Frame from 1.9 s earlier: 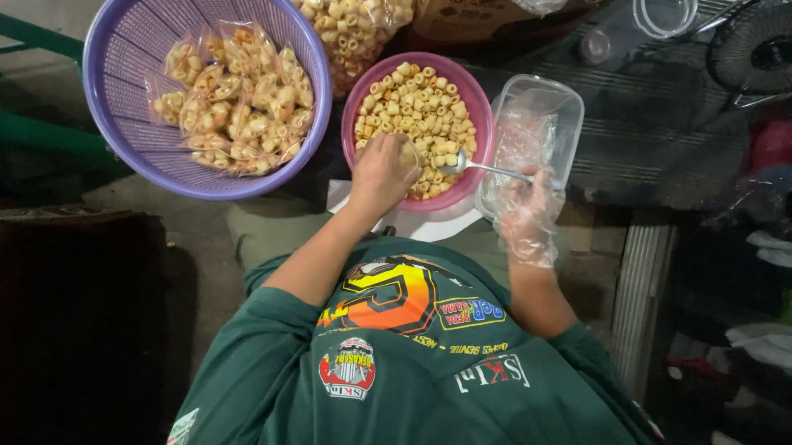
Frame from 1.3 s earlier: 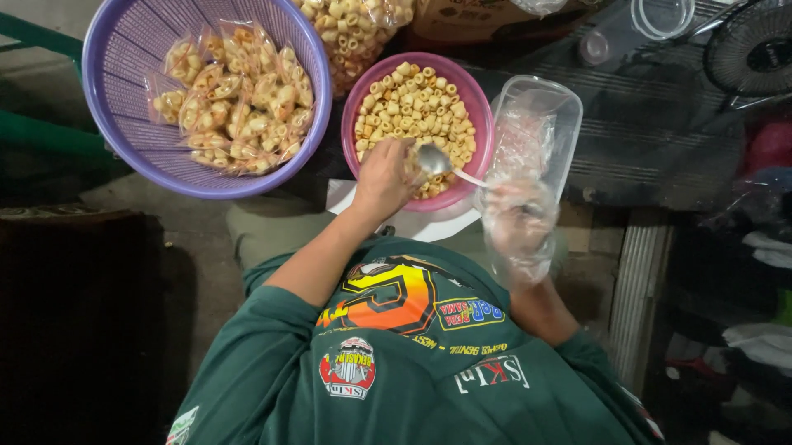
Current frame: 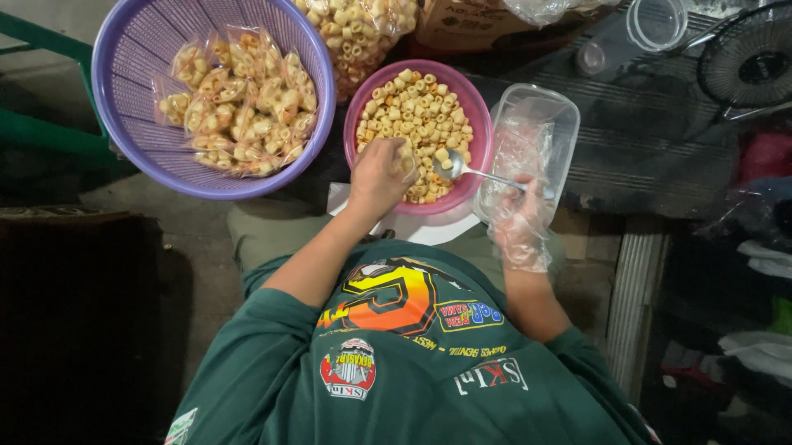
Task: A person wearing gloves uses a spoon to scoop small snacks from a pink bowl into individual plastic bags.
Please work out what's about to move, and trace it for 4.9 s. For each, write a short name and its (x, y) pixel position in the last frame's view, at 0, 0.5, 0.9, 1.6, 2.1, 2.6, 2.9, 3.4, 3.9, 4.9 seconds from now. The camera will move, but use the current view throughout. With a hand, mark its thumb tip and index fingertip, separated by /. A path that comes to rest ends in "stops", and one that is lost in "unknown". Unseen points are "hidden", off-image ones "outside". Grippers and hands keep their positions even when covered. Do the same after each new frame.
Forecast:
metal spoon: (488, 176) (477, 173) (438, 124) (462, 169) (481, 176) (474, 189) (470, 183) (470, 176) (488, 175) (453, 189)
small clear bag of snacks: (405, 162) (405, 161) (379, 154) (382, 153) (396, 158) (416, 169) (411, 165) (390, 156) (399, 157) (412, 170)
left hand: (415, 175)/(403, 142) (418, 178)/(402, 140) (401, 157)/(374, 123) (401, 162)/(380, 130) (410, 170)/(395, 134) (422, 186)/(415, 147) (419, 182)/(410, 145) (408, 161)/(385, 126) (418, 170)/(399, 131) (425, 184)/(416, 145)
right hand: (535, 175)/(520, 176) (511, 182)/(511, 188) (433, 149)/(432, 133) (477, 171)/(460, 172) (519, 173)/(506, 176) (483, 196)/(492, 192) (497, 191)/(497, 192) (488, 175)/(491, 170) (535, 175)/(516, 177) (481, 206)/(479, 213)

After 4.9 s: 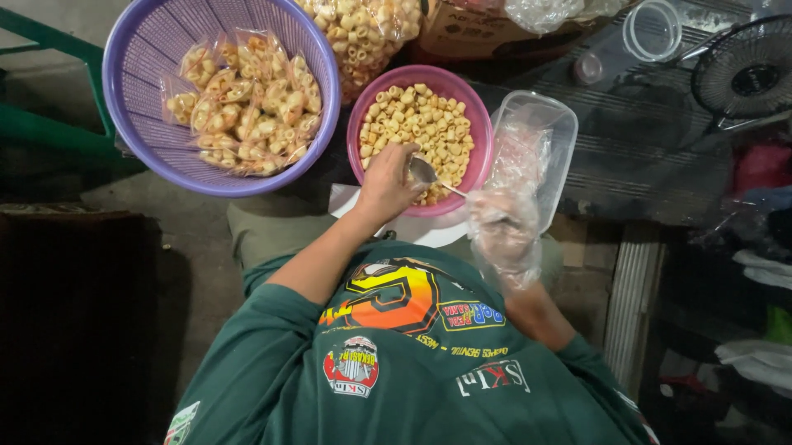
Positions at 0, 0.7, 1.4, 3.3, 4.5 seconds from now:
metal spoon: (453, 190) (478, 184) (484, 180) (494, 176) (491, 178)
small clear bag of snacks: (412, 173) (393, 153) (415, 170) (401, 159) (400, 158)
left hand: (425, 186)/(416, 148) (410, 162)/(390, 132) (420, 186)/(418, 146) (416, 167)/(401, 132) (415, 170)/(400, 129)
right hand: (480, 206)/(478, 214) (503, 184)/(498, 184) (517, 180)/(512, 179) (520, 179)/(522, 184) (540, 170)/(519, 174)

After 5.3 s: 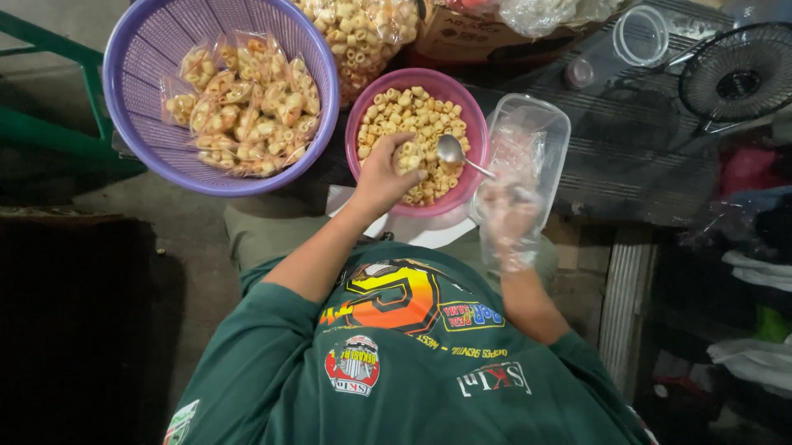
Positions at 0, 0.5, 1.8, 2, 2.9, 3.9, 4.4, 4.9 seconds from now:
metal spoon: (479, 168) (422, 166) stops
small clear bag of snacks: (408, 157) (425, 176) (429, 185) (430, 189) (432, 204) (428, 202) (426, 204) (422, 208)
left hand: (422, 173)/(410, 131) (432, 201)/(436, 143) (443, 211)/(438, 177) (440, 194)/(441, 176) (438, 192)/(437, 176) (433, 199)/(439, 180) (431, 210)/(434, 191) (426, 197)/(423, 185)
right hand: (496, 177)/(495, 182) (489, 180)/(476, 170) (460, 191)/(464, 177) (455, 192)/(453, 186) (445, 184)/(451, 183) (445, 187)/(447, 181) (431, 197)/(436, 187) (426, 193)/(427, 195)

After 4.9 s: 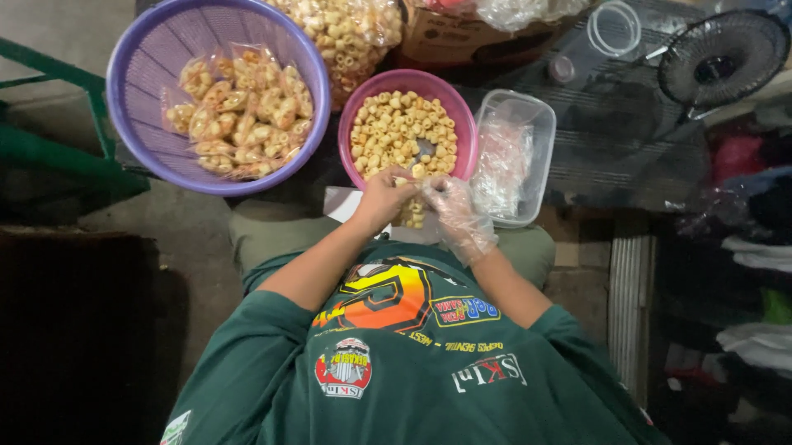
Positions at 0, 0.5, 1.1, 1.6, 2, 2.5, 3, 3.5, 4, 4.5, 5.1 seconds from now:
small clear bag of snacks: (415, 203) (419, 197) (422, 203) (426, 205) (424, 199) (373, 144) (111, 73) (142, 71) (181, 83) (188, 86) (188, 86)
left hand: (418, 191)/(414, 180) (408, 172)/(414, 174) (420, 186)/(418, 182) (422, 191)/(419, 183) (419, 187)/(421, 182) (355, 136)/(354, 132) (108, 89)/(100, 90) (141, 87)/(135, 77) (173, 102)/(169, 91) (163, 102)/(162, 104) (186, 116)/(179, 114)
right hand: (418, 188)/(420, 190) (434, 179)/(437, 177) (427, 181)/(430, 181) (434, 178)/(437, 181) (438, 175)/(438, 176) (445, 182)/(437, 181) (456, 178)/(454, 179) (449, 179)/(446, 179) (447, 178)/(442, 175) stops

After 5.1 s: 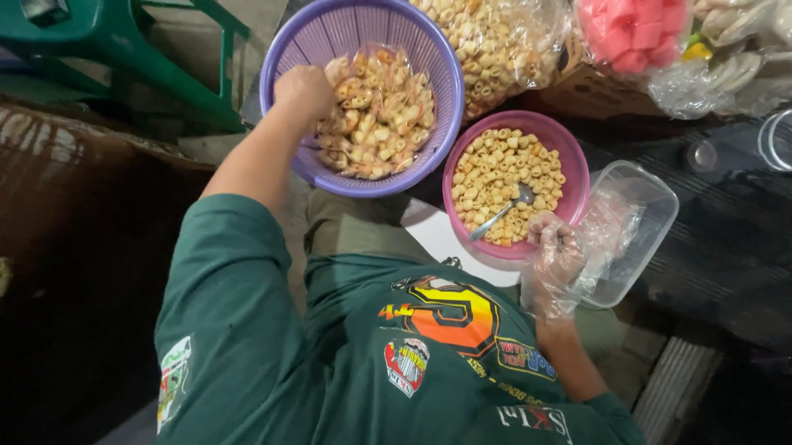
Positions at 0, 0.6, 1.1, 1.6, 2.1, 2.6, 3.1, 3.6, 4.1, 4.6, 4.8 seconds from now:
metal spoon: (504, 211) (504, 211) (504, 211) (504, 211) (504, 211) (504, 211) (504, 211) (504, 211) (530, 205) (525, 213) (529, 214)
left hand: (321, 94)/(314, 89) (321, 98)/(318, 90) (311, 90)/(311, 69) (303, 57)/(299, 49) (382, 72)/(386, 43) (488, 242)/(499, 223) (495, 219)/(503, 202) (517, 210)/(523, 194) (540, 215)/(552, 199) (520, 221)/(531, 208) (518, 221)/(529, 208)
right hand: (548, 227)/(543, 224) (542, 224)/(531, 228) (537, 224)/(531, 221) (555, 227)/(552, 225) (625, 234)/(632, 230) (567, 247)/(591, 230) (580, 244)/(599, 231) (575, 237)/(585, 228) (580, 225)/(586, 228) (573, 222)/(582, 223) (572, 224)/(586, 223)

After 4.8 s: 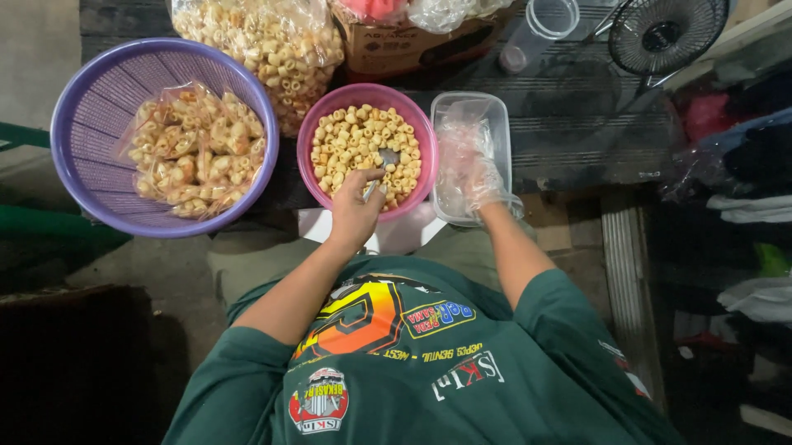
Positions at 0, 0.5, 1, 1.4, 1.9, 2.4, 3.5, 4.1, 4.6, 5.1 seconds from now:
small empty clear plastic bag: hidden hidden hidden (481, 181) (487, 180) (417, 209) (411, 217) (417, 215) (425, 205) (419, 221)
left hand: (380, 189)/(383, 173) (381, 189)/(383, 174) (381, 190)/(382, 176) (382, 190)/(384, 176) (388, 191)/(389, 175) (420, 223)/(418, 177) (412, 226)/(421, 199) (408, 220)/(416, 201) (416, 221)/(415, 172) (413, 246)/(423, 198)
right hand: (459, 172)/(470, 165) (464, 167)/(475, 166) (471, 167)/(478, 161) (486, 171)/(490, 175) (484, 175)/(491, 174) (425, 215)/(421, 209) (422, 222)/(419, 208) (427, 220)/(426, 205) (429, 211)/(433, 205) (415, 250)/(415, 233)

